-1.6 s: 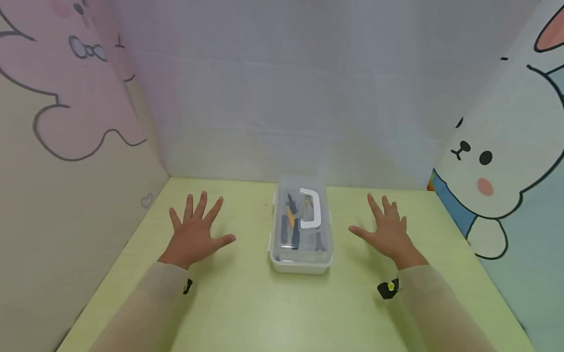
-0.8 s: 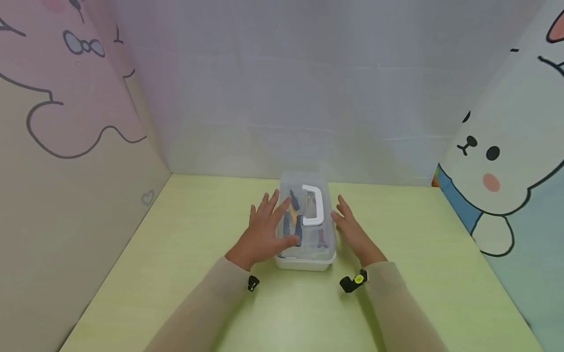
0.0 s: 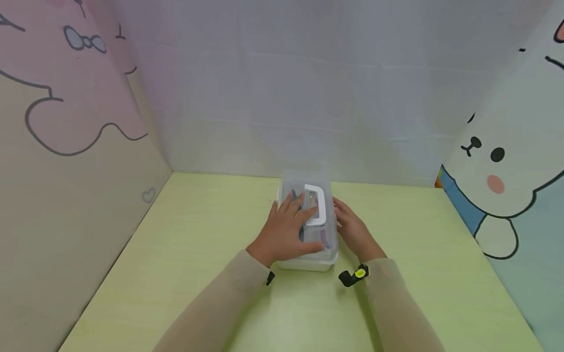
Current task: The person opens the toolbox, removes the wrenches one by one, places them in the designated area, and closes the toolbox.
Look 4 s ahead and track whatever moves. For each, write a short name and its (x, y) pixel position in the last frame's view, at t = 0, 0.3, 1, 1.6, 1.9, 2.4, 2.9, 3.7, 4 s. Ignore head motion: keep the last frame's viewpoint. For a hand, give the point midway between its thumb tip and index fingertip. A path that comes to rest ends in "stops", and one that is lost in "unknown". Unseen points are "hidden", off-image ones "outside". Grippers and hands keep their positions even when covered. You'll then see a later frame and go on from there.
right hand: (330, 202) (331, 206) (329, 217) (329, 217) (330, 218) (331, 218) (331, 215) (339, 219) (339, 220)

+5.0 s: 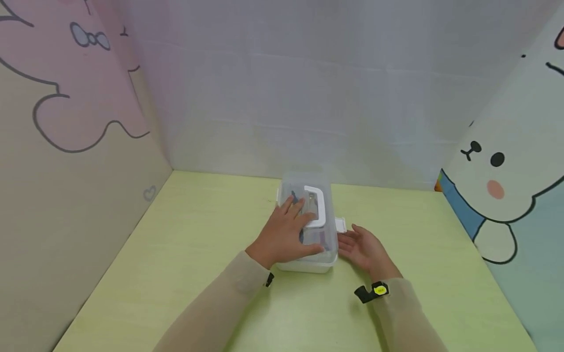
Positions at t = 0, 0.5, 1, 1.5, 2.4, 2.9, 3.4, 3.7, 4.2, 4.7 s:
white plastic toolbox with clear lid: (307, 225) (306, 224) (305, 223) (305, 223) (306, 217) (307, 217) (305, 215) (303, 216) (301, 214) (300, 207)
left hand: (317, 230) (316, 229) (314, 228) (315, 227) (332, 231) (334, 234) (332, 233) (328, 231) (322, 224) (313, 212)
right hand: (346, 228) (341, 237) (326, 245) (322, 246) (322, 239) (323, 239) (321, 238) (320, 240) (321, 240) (322, 235)

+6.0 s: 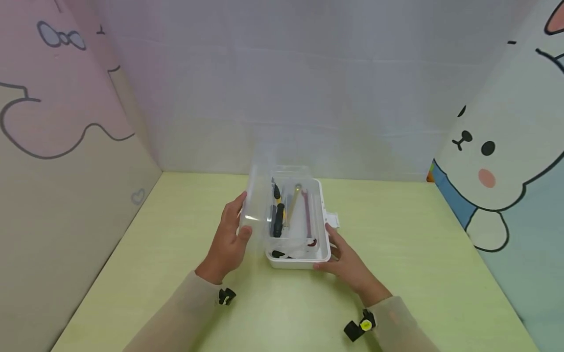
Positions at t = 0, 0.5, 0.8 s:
white plastic toolbox with clear lid: (285, 215) (275, 220) (271, 221)
left hand: (246, 211) (216, 222) (208, 226)

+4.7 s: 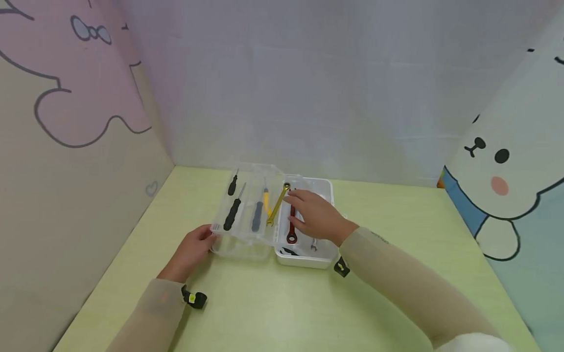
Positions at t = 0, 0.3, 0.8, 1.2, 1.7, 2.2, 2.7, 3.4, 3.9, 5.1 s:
gold wrench: (279, 203) (279, 203) (279, 203) (279, 203) (279, 204) (278, 209) (284, 212) (284, 215) (285, 215) (333, 212)
right hand: (285, 209) (280, 208) (277, 210) (276, 215) (277, 217) (276, 220) (281, 222) (280, 225) (282, 226) (329, 217)

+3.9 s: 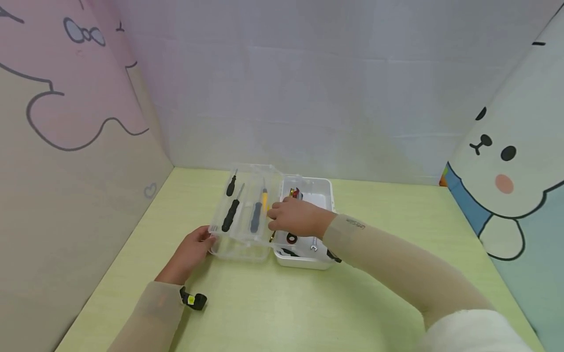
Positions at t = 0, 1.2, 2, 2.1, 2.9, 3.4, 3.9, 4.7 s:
gold wrench: (282, 215) (331, 212) (363, 215) (364, 218) (365, 232) (361, 232) (359, 233) (360, 237)
right hand: (280, 227) (326, 217) (353, 215) (354, 215) (360, 222) (357, 222) (355, 224) (358, 227)

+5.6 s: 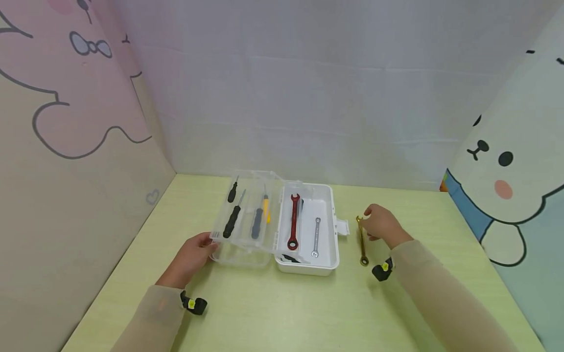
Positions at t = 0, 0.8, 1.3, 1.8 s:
right hand: (361, 218) (313, 201) (290, 210) (286, 214)

